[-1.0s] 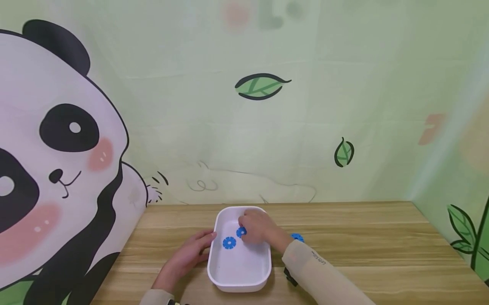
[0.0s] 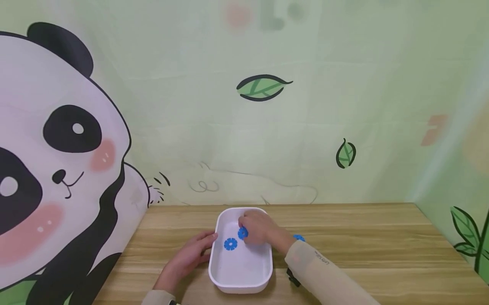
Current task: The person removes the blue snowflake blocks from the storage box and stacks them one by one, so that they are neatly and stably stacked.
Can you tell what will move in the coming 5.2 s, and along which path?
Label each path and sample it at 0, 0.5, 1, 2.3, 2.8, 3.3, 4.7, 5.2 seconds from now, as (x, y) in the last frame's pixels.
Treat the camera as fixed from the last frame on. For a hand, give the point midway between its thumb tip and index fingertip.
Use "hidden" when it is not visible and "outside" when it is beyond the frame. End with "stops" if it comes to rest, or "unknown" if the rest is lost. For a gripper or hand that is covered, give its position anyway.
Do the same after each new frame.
blue snowflake block: (243, 233) (242, 225) (266, 222) (297, 240) (297, 240) hidden (298, 241) (298, 241)
right hand: (241, 227) (238, 220) (260, 218) (290, 233) (289, 232) (262, 217) (228, 237) (229, 238)

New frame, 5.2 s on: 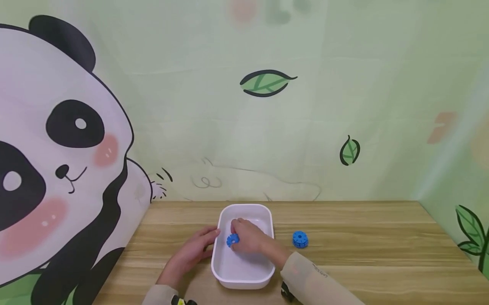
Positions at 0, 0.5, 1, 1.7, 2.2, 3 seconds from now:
blue snowflake block: (233, 240) (232, 241) (239, 235) (284, 222) (299, 233) (300, 237)
right hand: (231, 234) (230, 236) (236, 230) (277, 219) (290, 227) (292, 230)

